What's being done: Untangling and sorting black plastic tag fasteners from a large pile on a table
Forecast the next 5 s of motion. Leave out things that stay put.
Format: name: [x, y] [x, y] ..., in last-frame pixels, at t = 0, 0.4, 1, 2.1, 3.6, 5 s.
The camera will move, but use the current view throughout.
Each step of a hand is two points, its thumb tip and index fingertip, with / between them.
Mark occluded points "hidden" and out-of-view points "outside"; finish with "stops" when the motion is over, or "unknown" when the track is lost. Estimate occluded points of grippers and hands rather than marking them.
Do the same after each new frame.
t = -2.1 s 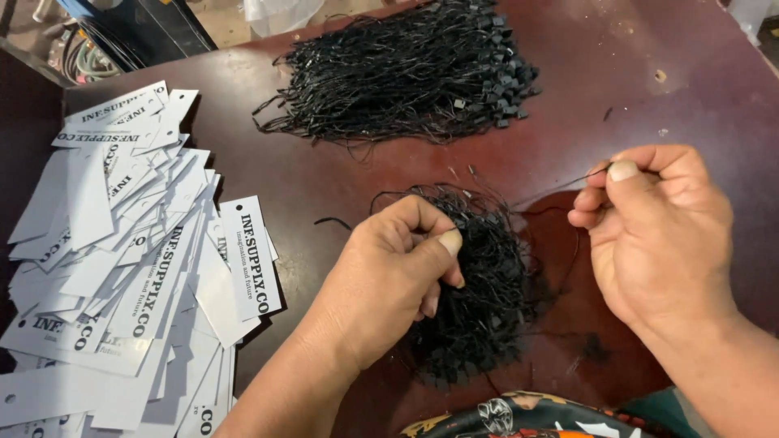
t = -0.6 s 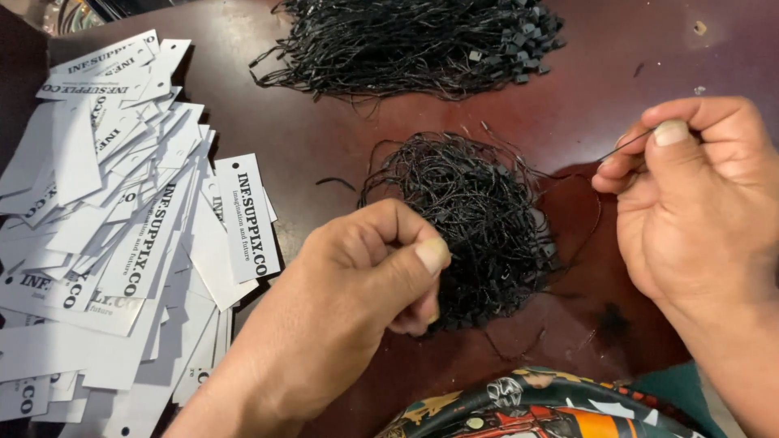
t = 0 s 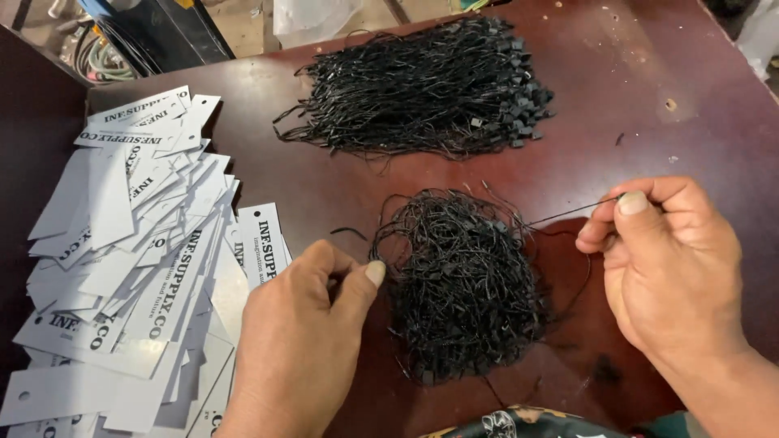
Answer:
black string tag fastener: [526, 224] [470, 164] [444, 88] [434, 83] hidden hidden
left hand: [372, 265]/[358, 300] [341, 178]/[345, 210] [324, 117]/[326, 132] [322, 111]/[328, 128] [460, 267]/[452, 266] [491, 259]/[496, 266]
right hand: [624, 197]/[621, 195] [611, 127]/[607, 128] [561, 56]/[565, 57] [536, 52]/[533, 48] [558, 290]/[555, 284] [548, 200]/[544, 204]

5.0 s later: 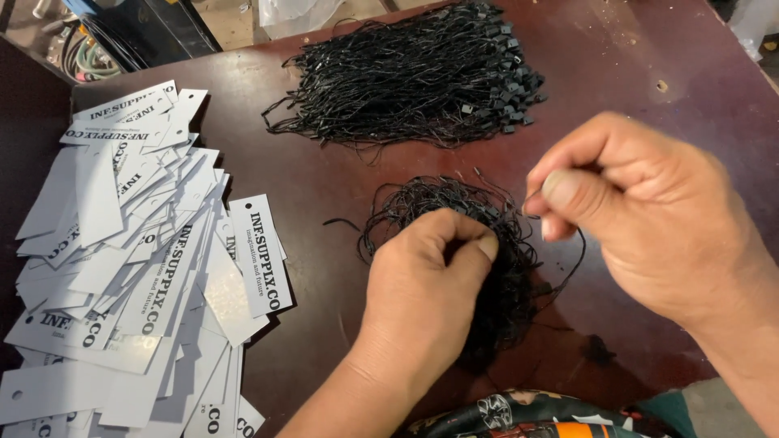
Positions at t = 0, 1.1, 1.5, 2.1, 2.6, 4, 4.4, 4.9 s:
black string tag fastener: [523, 207] [504, 186] [499, 193] [499, 200] [521, 210] [535, 203] [503, 176] [496, 180]
left hand: [488, 243]/[493, 250] [450, 218]/[440, 229] [452, 223]/[455, 244] [471, 227]/[486, 240] [508, 215]/[498, 247] [502, 226]/[516, 258] [447, 189]/[467, 207] [391, 206]/[399, 235]
right hand: [544, 181]/[540, 185] [527, 173]/[530, 183] [526, 184]/[516, 181] [560, 182]/[530, 155] [525, 208]/[502, 208] [553, 185]/[549, 184] [557, 168]/[569, 164] [591, 152]/[577, 148]

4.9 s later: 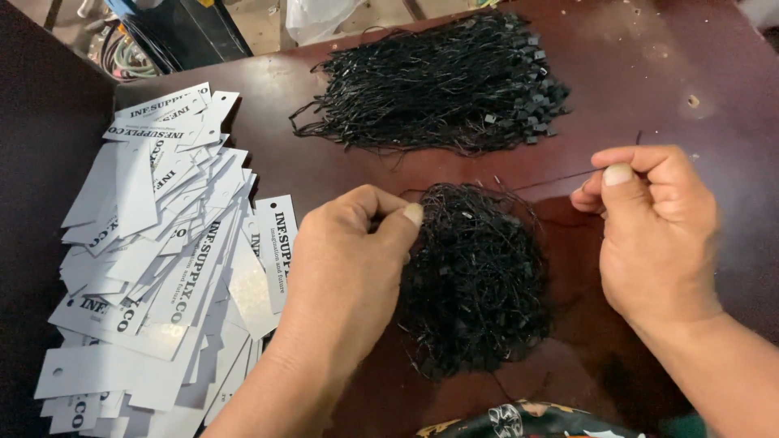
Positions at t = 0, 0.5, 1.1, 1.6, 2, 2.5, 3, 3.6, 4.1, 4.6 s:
black string tag fastener: [517, 189] [481, 187] [485, 200] [467, 156] [458, 87] [453, 86] [454, 92] hidden hidden hidden
left hand: [412, 210]/[418, 240] [352, 204]/[359, 231] [358, 223]/[354, 260] [332, 173]/[345, 188] [333, 111]/[338, 128] [338, 109]/[341, 121] [342, 115]/[346, 126] [371, 145]/[361, 132] [451, 238]/[447, 221] [464, 254]/[453, 234]
right hand: [617, 164]/[603, 160] [603, 168]/[601, 155] [593, 171]/[604, 166] [604, 136]/[604, 134] [583, 55]/[586, 55] [565, 55]/[564, 50] [558, 59]/[561, 53] [551, 226]/[549, 216] [547, 278]/[536, 241] [542, 285]/[541, 270]

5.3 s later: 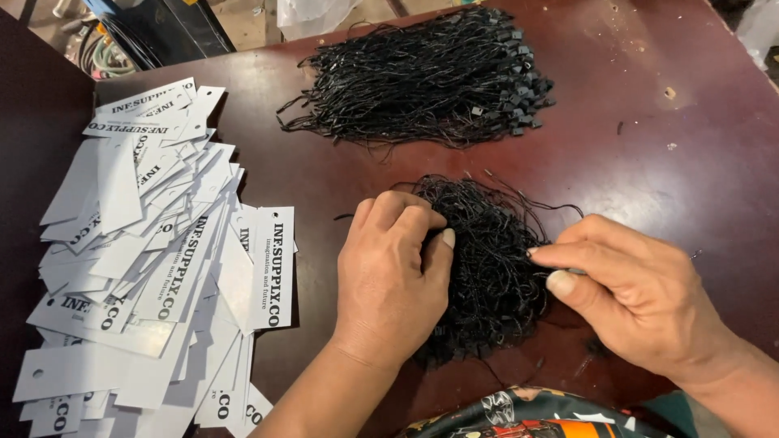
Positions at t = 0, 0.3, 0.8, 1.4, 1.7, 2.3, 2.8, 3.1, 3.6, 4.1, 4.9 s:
black string tag fastener: [526, 255] [540, 242] [556, 245] [535, 222] [549, 205] [538, 238] [534, 244] stops
left hand: [443, 234]/[438, 232] [445, 237]/[441, 230] [448, 237]/[441, 228] [576, 278]/[524, 151] [517, 218]/[517, 238] [504, 252]/[495, 262] stops
right hand: [556, 275]/[535, 254] [577, 249]/[550, 228] [582, 234]/[564, 223] [564, 214]/[561, 195] [588, 175]/[590, 168] [573, 234]/[564, 228] [550, 252]/[551, 231] [549, 254]/[551, 237] [550, 253]/[551, 238] [552, 253]/[555, 239] [556, 251]/[557, 235]

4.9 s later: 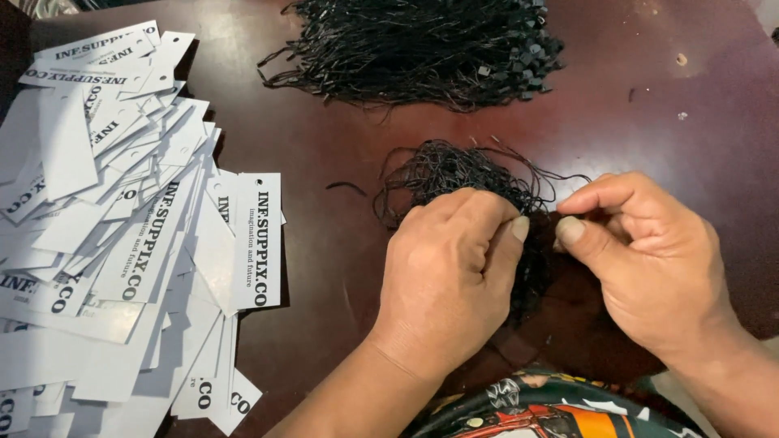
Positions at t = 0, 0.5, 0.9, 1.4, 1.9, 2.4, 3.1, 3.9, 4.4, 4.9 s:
black string tag fastener: [544, 215] [563, 148] [557, 121] [603, 73] [578, 143] [604, 82] [551, 135] [492, 146] [471, 157] [476, 162]
left hand: [518, 223]/[506, 238] [505, 175]/[500, 173] [493, 142]/[496, 158] [491, 143]/[489, 149] [526, 144]/[526, 165] [564, 102]/[564, 135] [520, 149]/[524, 178] [360, 161]/[369, 194] [333, 152]/[337, 211] [346, 180]/[345, 206]
right hand: [564, 223]/[566, 206] [616, 130]/[645, 104] [619, 104]/[639, 95] [766, 1]/[727, 24] [634, 90]/[643, 93] [661, 70]/[676, 63] [599, 118]/[607, 117] [606, 126]/[615, 124] [588, 138]/[584, 128] [596, 144]/[604, 135]

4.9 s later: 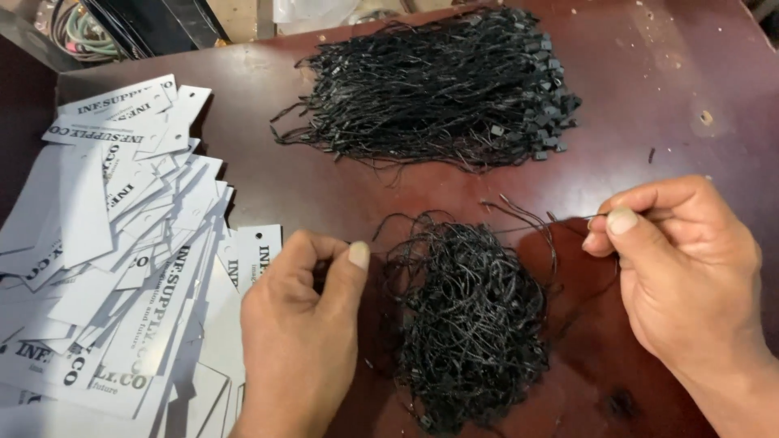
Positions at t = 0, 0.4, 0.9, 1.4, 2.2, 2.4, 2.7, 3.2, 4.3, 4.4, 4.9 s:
black string tag fastener: [487, 234] [488, 240] [492, 209] [477, 115] [461, 116] [460, 98] [456, 83] [447, 94] hidden hidden hidden
left hand: [355, 250]/[354, 276] [361, 266]/[366, 274] [331, 225]/[350, 210] [411, 148]/[426, 116] [324, 122]/[322, 107] [327, 117]/[339, 115] [319, 106]/[317, 119] [324, 111]/[326, 117] [451, 325]/[446, 305] [450, 325]/[449, 305] [450, 326]/[449, 312]
right hand: [613, 216]/[622, 209] [599, 235]/[616, 220] [626, 190]/[640, 164] [571, 136]/[589, 25] [592, 99]/[590, 89] [599, 58]/[593, 49] [575, 48]/[588, 38] [564, 72]/[564, 55] [535, 353]/[532, 333] [547, 343]/[536, 319] [561, 348]/[554, 321]

